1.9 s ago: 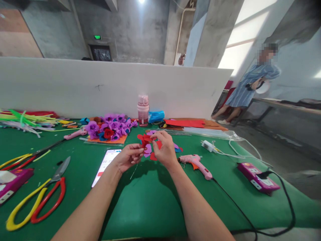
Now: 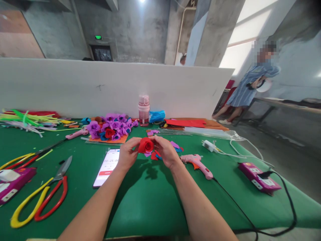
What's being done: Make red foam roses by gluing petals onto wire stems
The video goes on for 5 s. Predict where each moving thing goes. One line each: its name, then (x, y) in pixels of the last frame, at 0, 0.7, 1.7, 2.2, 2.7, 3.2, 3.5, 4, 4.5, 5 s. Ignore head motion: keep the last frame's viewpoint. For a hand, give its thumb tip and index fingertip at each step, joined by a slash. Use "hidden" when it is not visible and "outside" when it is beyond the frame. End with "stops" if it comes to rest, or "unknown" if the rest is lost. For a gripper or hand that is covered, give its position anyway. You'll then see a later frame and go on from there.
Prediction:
red foam rose on wire stem: (146, 145) (149, 148) (150, 147) (145, 143) (146, 144) (144, 143) (142, 139) (144, 141) (145, 138) (135, 133)
left hand: (143, 147)/(147, 143) (146, 149)/(150, 146) (145, 150)/(149, 149) (145, 147)/(147, 147) (145, 147)/(147, 146) (146, 147)/(147, 146) (145, 144)/(145, 143) (148, 145)/(147, 143) (146, 144)/(145, 143) (142, 141)/(139, 143)
right hand: (154, 136)/(148, 141) (156, 133)/(148, 144) (165, 129)/(152, 135) (158, 132)/(148, 139) (160, 131)/(150, 138) (160, 130)/(151, 137) (161, 129)/(152, 136) (153, 138)/(150, 140) (152, 138)/(152, 139) (151, 138)/(149, 141)

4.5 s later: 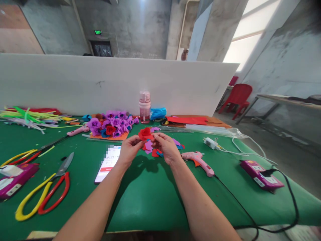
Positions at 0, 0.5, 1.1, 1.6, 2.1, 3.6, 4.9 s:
red foam rose on wire stem: (145, 135) (135, 129) (133, 123) (135, 132) (135, 131) (135, 131) (133, 133)
red foam petal: hidden hidden hidden (163, 141) (162, 142) (162, 142) (149, 145)
left hand: (147, 141)/(145, 140) (142, 138)/(139, 140) (138, 133)/(136, 134) (145, 140)/(144, 141) (146, 139)/(144, 141) (145, 140)/(144, 141) (148, 141)/(147, 144)
right hand: (153, 135)/(152, 136) (151, 135)/(149, 138) (166, 135)/(165, 136) (162, 144)/(164, 147) (161, 149)/(163, 149) (163, 147)/(163, 149) (151, 142)/(151, 145)

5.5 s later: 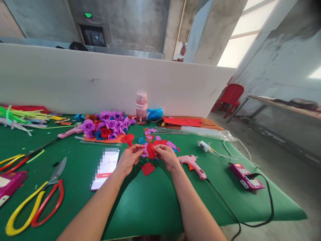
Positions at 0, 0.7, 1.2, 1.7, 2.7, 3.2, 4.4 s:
red foam rose on wire stem: (127, 139) (126, 137) (123, 137) (142, 145) (143, 150) stops
pink hot glue gun: (192, 163) (192, 163) (192, 163) (190, 162) (168, 171) (167, 170) (167, 168)
red foam petal: (150, 151) (146, 151) (143, 149) (151, 166) stops
red foam petal: (148, 169) (148, 169) (152, 156) hidden hidden hidden hidden
red foam petal: (153, 150) (158, 148) (160, 146) (160, 146) hidden hidden hidden
left hand: (147, 150)/(145, 148) (142, 149)/(140, 150) (141, 147)/(138, 148) (152, 165)/(148, 162) (148, 166)/(147, 166) stops
right hand: (153, 148)/(154, 150) (161, 146)/(159, 146) (154, 158)/(151, 158) (196, 169)/(199, 170) (169, 180)/(168, 184) (168, 178)/(162, 175) (168, 176)/(165, 176)

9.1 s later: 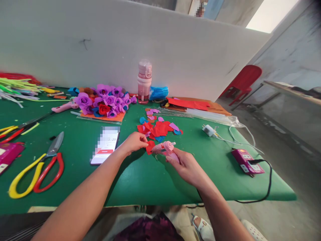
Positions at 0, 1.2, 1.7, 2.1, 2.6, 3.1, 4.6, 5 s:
red foam rose on wire stem: (145, 129) (144, 128) (144, 128) (144, 129) (144, 130) (144, 129) (130, 113) (135, 109)
pink hot glue gun: (167, 149) (168, 148) (169, 148) (178, 146) (167, 149) (174, 147) (195, 146) (195, 146)
red foam petal: (149, 147) (150, 147) (150, 147) (151, 147) (149, 147) (151, 148) (142, 133) (157, 119)
left hand: (148, 145)/(146, 146) (148, 145)/(146, 146) (148, 146)/(147, 146) (148, 146)/(146, 146) (148, 145)/(146, 146) (148, 146)/(147, 146) (143, 129)/(137, 129) (139, 120)/(138, 123)
right hand: (167, 156)/(165, 159) (168, 156)/(169, 161) (169, 155)/(169, 159) (176, 153)/(174, 158) (168, 156)/(168, 161) (173, 154)/(174, 160) (145, 128)/(148, 133) (159, 121)/(158, 123)

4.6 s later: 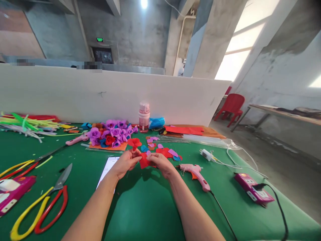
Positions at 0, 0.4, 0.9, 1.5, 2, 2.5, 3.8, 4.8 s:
red foam rose on wire stem: (134, 143) (138, 140) (141, 134) (147, 148) (150, 147) (151, 147) (152, 151) (152, 147)
red foam petal: (144, 161) (156, 147) (155, 147) (155, 145) stops
left hand: (145, 156)/(140, 156) (142, 149)/(141, 152) (147, 143)/(142, 145) (153, 155)/(152, 156) stops
right hand: (147, 155)/(149, 160) (159, 148)/(158, 150) (158, 147)/(156, 150) (156, 147)/(154, 149) (156, 148)/(155, 150) (156, 148)/(154, 150) (156, 149)/(154, 150) (150, 153)/(151, 147)

